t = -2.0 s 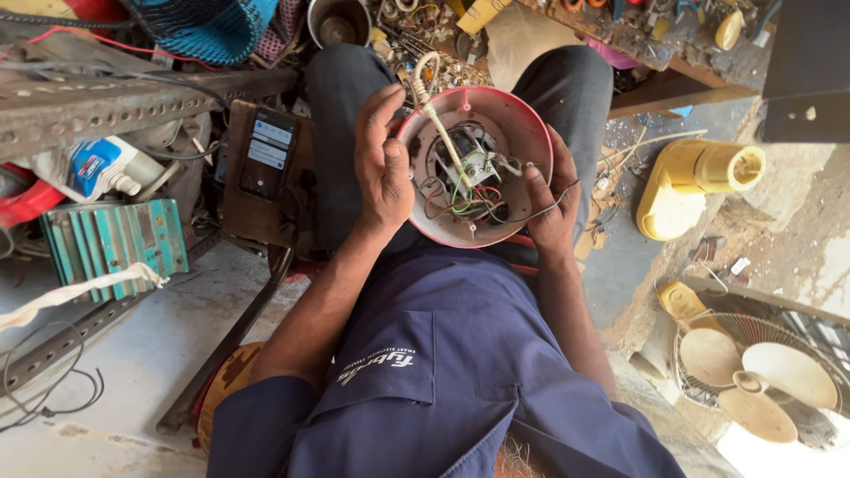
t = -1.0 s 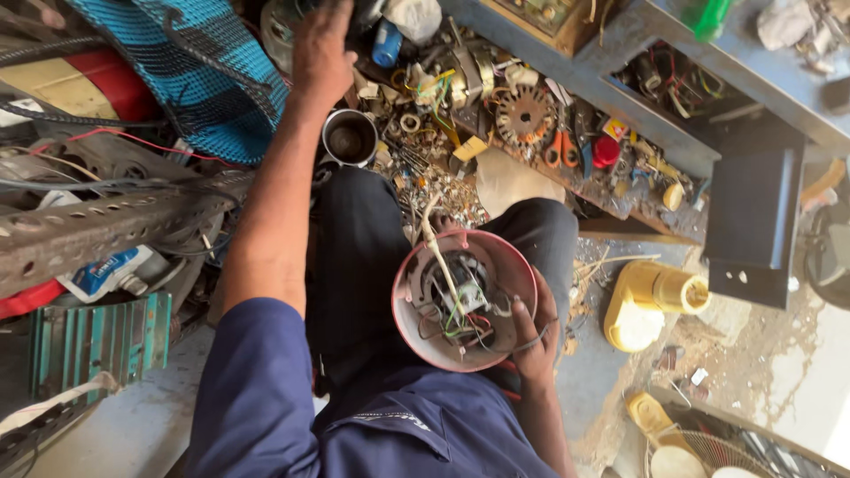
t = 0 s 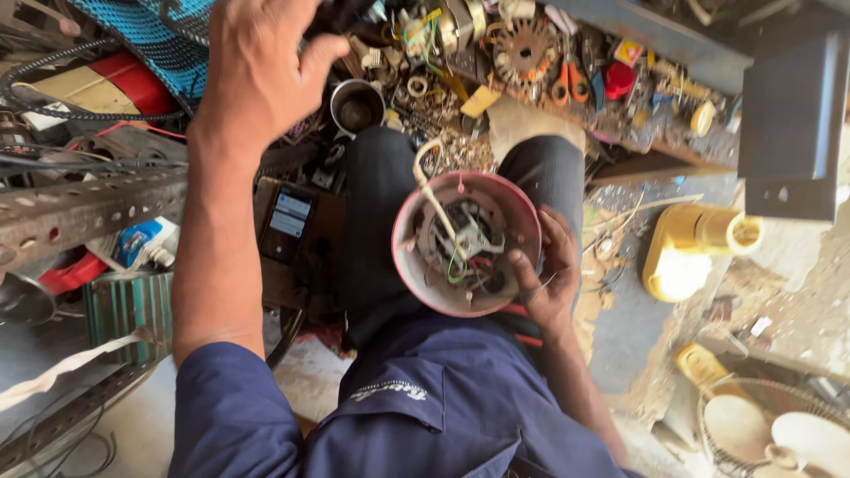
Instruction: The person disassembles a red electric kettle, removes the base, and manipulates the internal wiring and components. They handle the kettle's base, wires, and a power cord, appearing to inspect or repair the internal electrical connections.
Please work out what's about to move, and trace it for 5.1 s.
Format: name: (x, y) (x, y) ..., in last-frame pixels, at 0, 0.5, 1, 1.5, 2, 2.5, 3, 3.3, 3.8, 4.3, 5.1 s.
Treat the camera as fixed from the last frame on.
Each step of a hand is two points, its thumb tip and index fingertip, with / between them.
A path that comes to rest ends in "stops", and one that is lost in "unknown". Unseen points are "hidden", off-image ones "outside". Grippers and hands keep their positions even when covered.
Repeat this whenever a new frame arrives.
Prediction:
red kettle body: (466, 243) (513, 295) stops
black round vented kettle base: (339, 13) (547, 175) (624, 266) (585, 270) (392, 350) (344, 357) (368, 376) (358, 384) (360, 382) (368, 375) (382, 370)
thin dark internal wire: (529, 292) (529, 292) (529, 292) (529, 292) (529, 292) (511, 324) (451, 326) (420, 353) (426, 345) (430, 343) (448, 342)
left hand: (335, 46)/outside (454, 259)/(508, 210) (527, 354)/(582, 334) (565, 331)/(510, 161) (414, 300)/(417, 252) (352, 284)/(384, 252) (374, 294)/(409, 268) (368, 310)/(407, 278) (362, 313)/(402, 281) (368, 305)/(402, 278) (385, 298)/(418, 273)
right hand: (516, 256)/(542, 215) (578, 323)/(572, 306) (756, 326)/(690, 252) (591, 410)/(643, 294) outside/(501, 436) (542, 347)/(550, 334) (494, 360)/(506, 347) (460, 367)/(461, 350) (454, 370)/(469, 350) (459, 363)/(478, 341) (476, 357)/(493, 334)

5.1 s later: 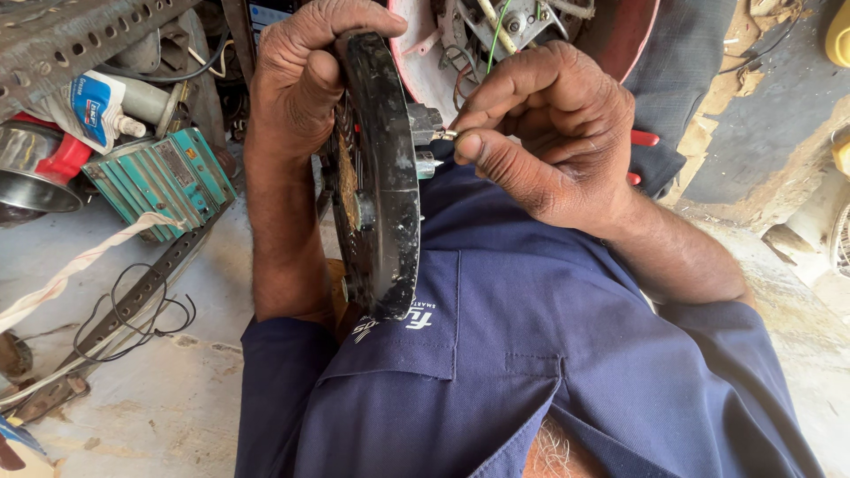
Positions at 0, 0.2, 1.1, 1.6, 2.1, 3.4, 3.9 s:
black round vented kettle base: (375, 175) (378, 172) (340, 160) (375, 177) (391, 157) (404, 59) (407, 78)
thin dark internal wire: (454, 131) (457, 126) (475, 141) (475, 141) (475, 141) (487, 89) (491, 85)
left hand: (319, 76)/(388, 34) (320, 74)/(389, 26) (271, 31)/outside (320, 79)/(404, 12) (370, 49)/(457, 13) outside outside
right hand: (469, 142)/(491, 104) (473, 137)/(496, 98) outside (498, 48)/(478, 13) (473, 79)/(475, 65) (478, 25)/(482, 2) (480, 32)/(484, 13)

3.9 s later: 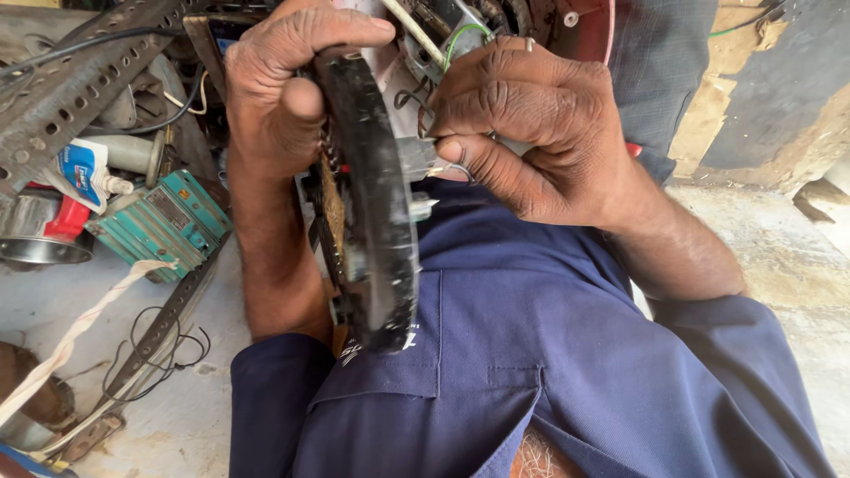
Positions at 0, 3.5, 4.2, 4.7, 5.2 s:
black round vented kettle base: (368, 199) (429, 106) (443, 133) (482, 115) (418, 115)
left hand: (300, 111)/(375, 34) (377, 41)/(331, 3) (327, 145)/(309, 147) unknown
right hand: (434, 147)/(436, 127) (497, 129)/(558, 67) (539, 148)/(573, 66) (526, 140)/(585, 55) (588, 82)/(575, 104)

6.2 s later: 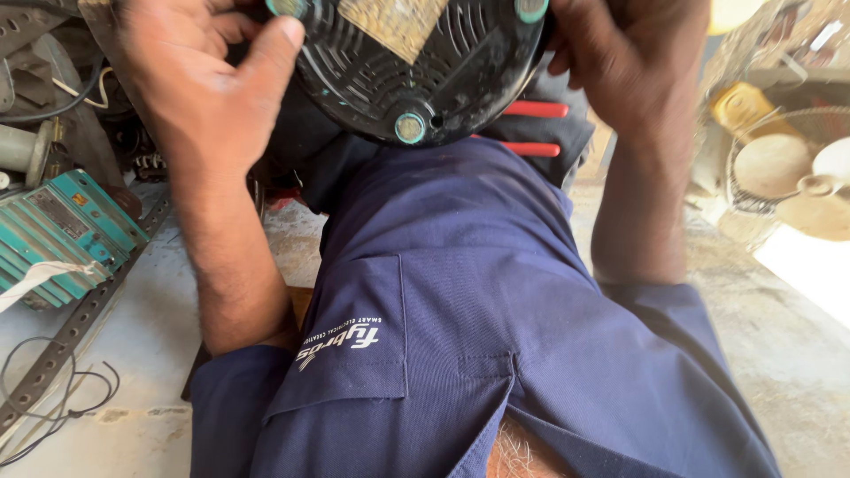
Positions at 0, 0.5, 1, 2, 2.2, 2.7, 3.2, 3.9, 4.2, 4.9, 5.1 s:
black round vented kettle base: (409, 33) (393, 51) (386, 25) outside outside outside outside outside outside outside outside
left hand: (286, 30)/outside (271, 37)/outside (269, 29)/outside outside outside outside outside outside outside outside outside

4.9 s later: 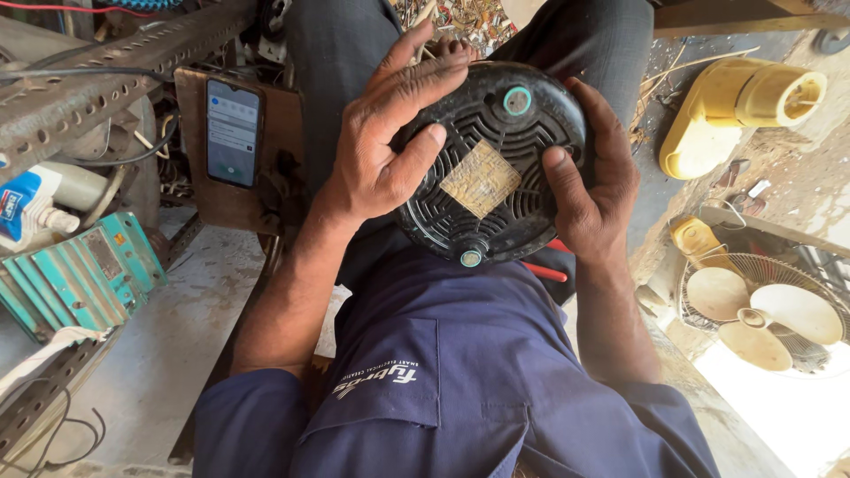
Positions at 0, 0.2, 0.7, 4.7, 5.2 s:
black round vented kettle base: (487, 166) (483, 162) (489, 159) (491, 202) (487, 199)
right hand: (551, 151)/(579, 95) (546, 151)/(576, 91) (551, 145)/(581, 89) (548, 206)/(586, 198) (557, 207)/(585, 181)

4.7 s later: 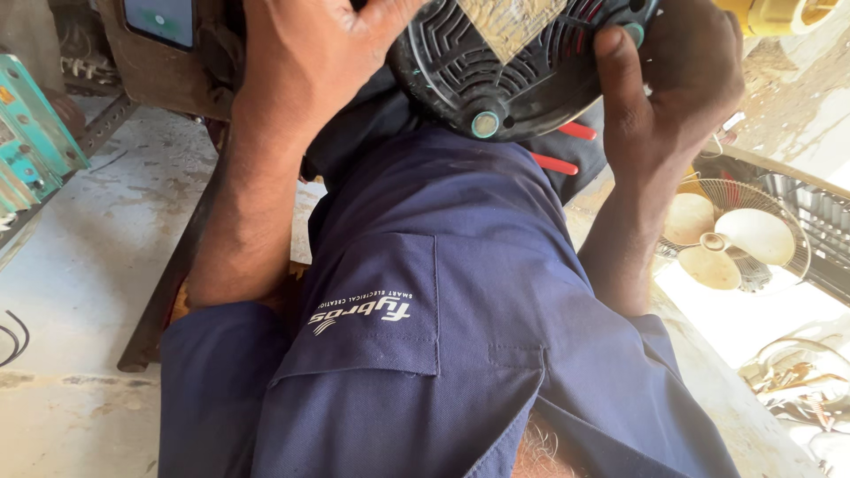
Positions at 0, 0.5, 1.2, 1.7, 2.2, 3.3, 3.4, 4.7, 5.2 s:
black round vented kettle base: (518, 33) (514, 22) outside outside outside outside outside hidden outside
right hand: (600, 32)/(641, 35) (617, 28)/(649, 3) (646, 21)/outside (562, 33)/outside (572, 5)/outside outside outside unknown

